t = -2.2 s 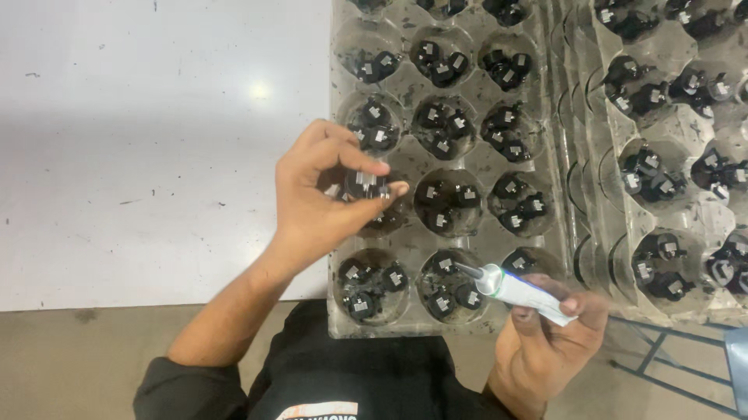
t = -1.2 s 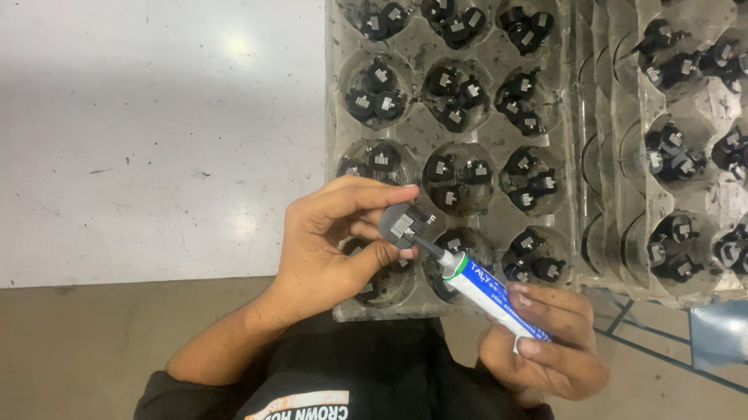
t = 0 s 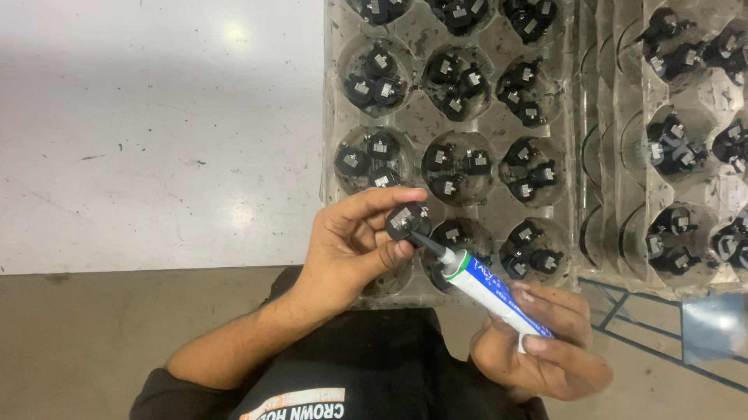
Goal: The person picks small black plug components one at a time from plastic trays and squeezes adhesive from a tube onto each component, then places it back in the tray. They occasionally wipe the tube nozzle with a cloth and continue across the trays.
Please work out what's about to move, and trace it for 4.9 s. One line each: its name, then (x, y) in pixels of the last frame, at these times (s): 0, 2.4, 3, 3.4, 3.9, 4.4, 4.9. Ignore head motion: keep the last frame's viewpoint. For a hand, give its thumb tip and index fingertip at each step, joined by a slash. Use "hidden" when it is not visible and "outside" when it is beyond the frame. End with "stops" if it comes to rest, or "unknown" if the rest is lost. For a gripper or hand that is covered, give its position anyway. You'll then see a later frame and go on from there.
blue and white adhesive tube: (487, 288) (536, 286) (532, 276) (532, 263) (499, 297) (477, 304) (476, 315)
small black plug component: (407, 222) hidden hidden outside outside hidden hidden
small black plug component: (374, 10) hidden outside (420, 155) (402, 245) (405, 250) (396, 250)
left hand: (411, 247)/(419, 193) outside (383, 6)/outside (432, 175)/(424, 114) (397, 252)/(414, 208) (389, 259)/(402, 216) (390, 262)/(399, 215)
right hand: (510, 299)/(551, 332) (545, 298)/(579, 322) (549, 289)/(589, 310) (544, 270)/(577, 285) (515, 301)/(557, 332) (491, 314)/(528, 339) (473, 343)/(515, 358)

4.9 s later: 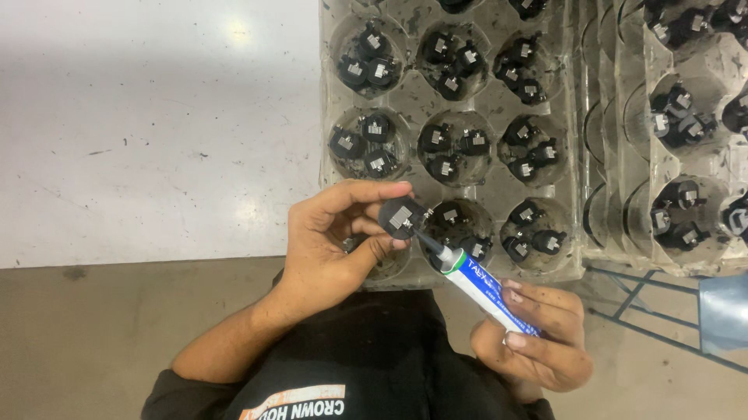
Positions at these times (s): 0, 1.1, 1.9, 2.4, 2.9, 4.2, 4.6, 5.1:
blue and white adhesive tube: (484, 288) (479, 287) (512, 285) (521, 268) (538, 263) (474, 291) (461, 291) (462, 294)
small black plug component: (402, 217) (395, 238) (364, 98) hidden hidden outside outside hidden
small black plug component: outside outside outside outside outside (385, 220) (380, 220) (378, 219)
left hand: (397, 236)/(405, 188) (392, 261)/(409, 214) (367, 134)/(357, 90) unknown
right hand: (481, 316)/(524, 329) (496, 292)/(534, 327) (521, 293)/(565, 328) (524, 281)/(566, 310) (542, 275)/(578, 301) (481, 298)/(521, 327) (469, 313)/(503, 334) (475, 306)/(502, 332)

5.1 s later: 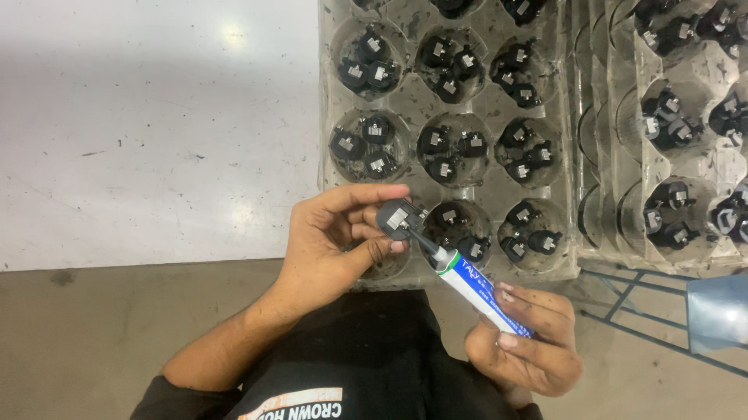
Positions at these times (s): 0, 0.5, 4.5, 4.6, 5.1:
blue and white adhesive tube: (477, 289) (500, 293) (550, 278) (541, 275) (502, 296)
small black plug component: (397, 218) (408, 226) hidden outside outside
small black plug component: hidden hidden hidden (399, 37) (389, 233)
left hand: (394, 241)/(402, 191) (410, 251)/(416, 201) unknown
right hand: (488, 301)/(516, 324) (514, 301)/(550, 335) (562, 292)/(593, 315) (549, 287)/(582, 308) (511, 300)/(558, 324)

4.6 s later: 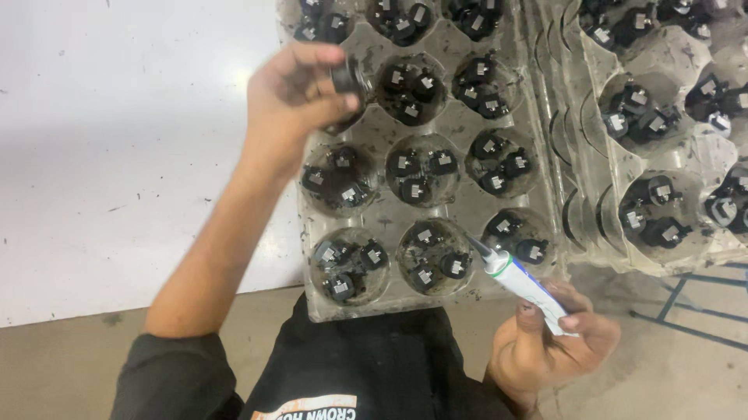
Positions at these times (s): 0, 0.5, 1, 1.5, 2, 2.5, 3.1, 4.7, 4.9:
blue and white adhesive tube: (525, 287) (482, 313) (445, 322) (441, 325) (436, 325) (446, 332) (439, 322) (489, 291) (484, 290)
small black plug component: (348, 77) (355, 263) (344, 271) (347, 274) (341, 270) (351, 288) (357, 285) hidden hidden
left hand: (348, 105)/(331, 65) (363, 276)/(353, 241) (347, 287)/(342, 247) (348, 293)/(348, 248) (343, 289)/(341, 244) (348, 307)/(358, 259) (344, 304)/(363, 264) unknown
right hand: (533, 299)/(572, 319) (490, 317)/(540, 339) (455, 328)/(494, 351) (458, 334)/(480, 358) (451, 331)/(470, 361) (456, 331)/(493, 365) (450, 323)/(482, 359) (497, 307)/(525, 330) (491, 307)/(518, 328)

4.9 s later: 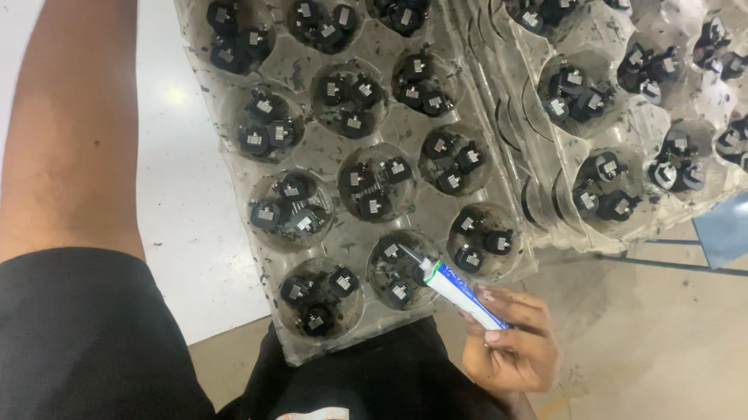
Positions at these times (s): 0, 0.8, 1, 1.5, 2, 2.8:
blue and white adhesive tube: (460, 294) (473, 305) (462, 292) (420, 321) (416, 331) (418, 329)
small black plug component: hidden (174, 29) (267, 208) (295, 302) (309, 303) (312, 299)
left hand: (180, 14)/outside (189, 37)/(161, 39) (276, 231)/(247, 190) (297, 316)/(282, 280) (313, 320)/(302, 277) (319, 317)/(306, 270)
right hand: (470, 309)/(499, 327) (484, 315)/(518, 331) (460, 303)/(505, 305) (430, 321)/(467, 335) (430, 338)/(451, 361) (436, 329)/(457, 362)

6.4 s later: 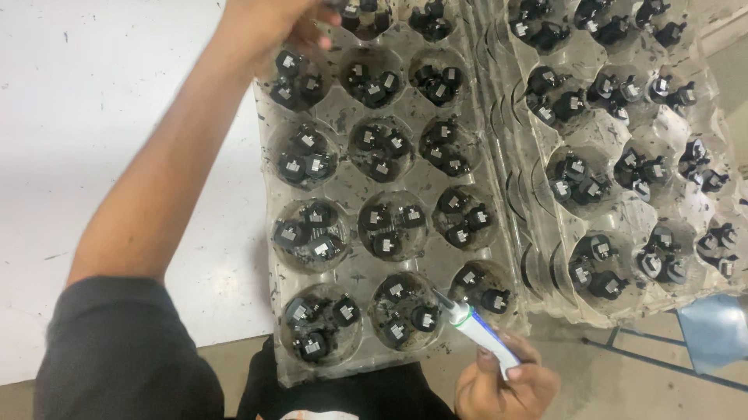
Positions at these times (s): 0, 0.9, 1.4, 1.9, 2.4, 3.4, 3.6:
blue and white adhesive tube: (484, 336) (413, 353) (401, 363) stops
small black plug component: (335, 5) (315, 312) (318, 313) (321, 304) (318, 304) (322, 329) (321, 331)
left hand: (331, 21)/(331, 8) (328, 328)/(321, 288) (324, 330)/(320, 285) (325, 323)/(325, 280) (326, 330)/(323, 278) (311, 355)/(333, 307) (307, 352)/(329, 310)
right hand: (489, 344)/(517, 361) (417, 356)/(453, 382) (419, 370)/(432, 400) (422, 364)/(431, 396) (418, 368)/(433, 399) stops

